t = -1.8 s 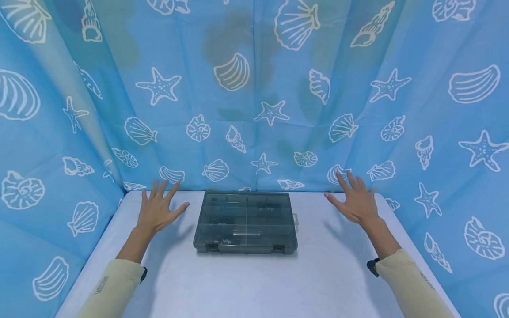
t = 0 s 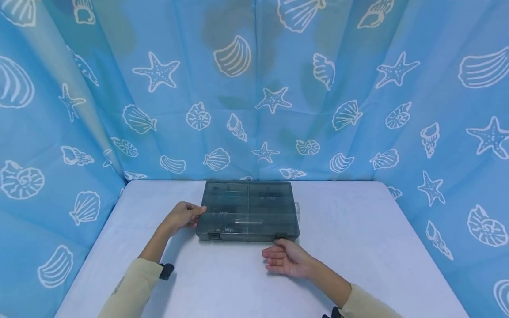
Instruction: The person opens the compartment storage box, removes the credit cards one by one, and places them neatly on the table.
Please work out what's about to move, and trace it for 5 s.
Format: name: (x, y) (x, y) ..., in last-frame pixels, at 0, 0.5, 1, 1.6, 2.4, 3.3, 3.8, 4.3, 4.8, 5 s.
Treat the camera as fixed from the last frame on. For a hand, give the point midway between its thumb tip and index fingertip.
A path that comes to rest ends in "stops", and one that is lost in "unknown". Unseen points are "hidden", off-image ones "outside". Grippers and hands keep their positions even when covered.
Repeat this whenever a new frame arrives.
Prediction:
translucent gray storage box lid: (248, 208) (249, 208) (249, 208) (249, 208) (248, 185) (249, 155) stops
left hand: (210, 207) (209, 208) (209, 208) (209, 207) (203, 181) (208, 152) (204, 177) (206, 205) stops
right hand: (269, 244) (216, 234) (214, 238) (227, 233) (304, 184) (300, 147) (285, 169) (275, 191) (270, 191) (273, 182)

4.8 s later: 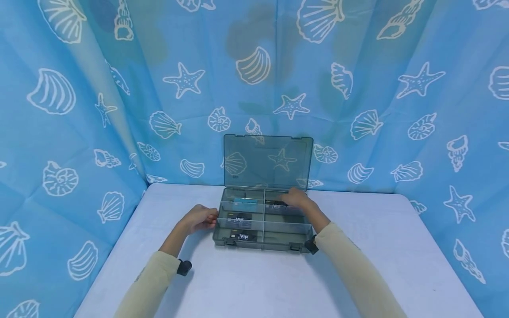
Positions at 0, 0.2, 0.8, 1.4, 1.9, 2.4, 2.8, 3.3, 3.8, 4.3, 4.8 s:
black VIP card: (277, 206) (277, 205) (276, 201) (315, 194) (322, 207) stops
teal VIP card: (246, 203) (246, 203) (246, 203) (246, 203) (246, 203) (246, 203) (246, 203) (246, 203) (241, 203) (233, 201) (234, 197)
right hand: (285, 198) (289, 189) (287, 195) (329, 189) (335, 201) (330, 205) (327, 200) (257, 188) (248, 188) stops

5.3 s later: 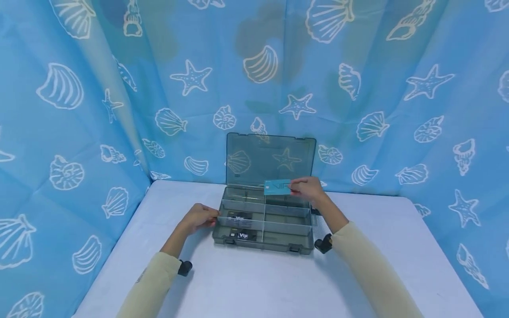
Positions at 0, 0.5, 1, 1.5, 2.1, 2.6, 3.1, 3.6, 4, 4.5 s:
teal VIP card: (278, 187) (325, 205) (325, 222) stops
black VIP card: (240, 217) (240, 217) (240, 217) (240, 217) (240, 217) (240, 217) (234, 216) (234, 212) (253, 203) (316, 211)
right hand: (292, 182) (339, 202) (338, 218) (337, 222) (322, 201) (252, 206) (248, 202) (245, 208) (269, 198) (331, 208)

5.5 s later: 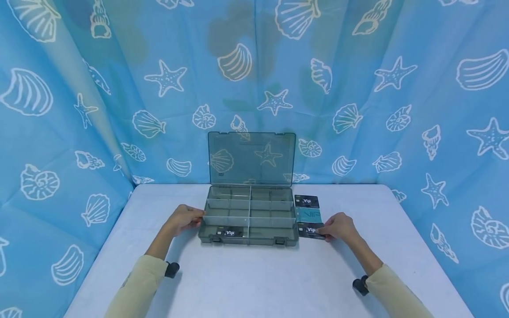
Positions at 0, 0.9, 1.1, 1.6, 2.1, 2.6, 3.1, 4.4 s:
black VIP card: (230, 231) (230, 231) (230, 232) (219, 231) (215, 230) (216, 230) (245, 216) (311, 247)
right hand: (322, 228) (238, 219) (231, 221) (230, 217) (232, 214) (229, 220) (260, 209) (325, 242)

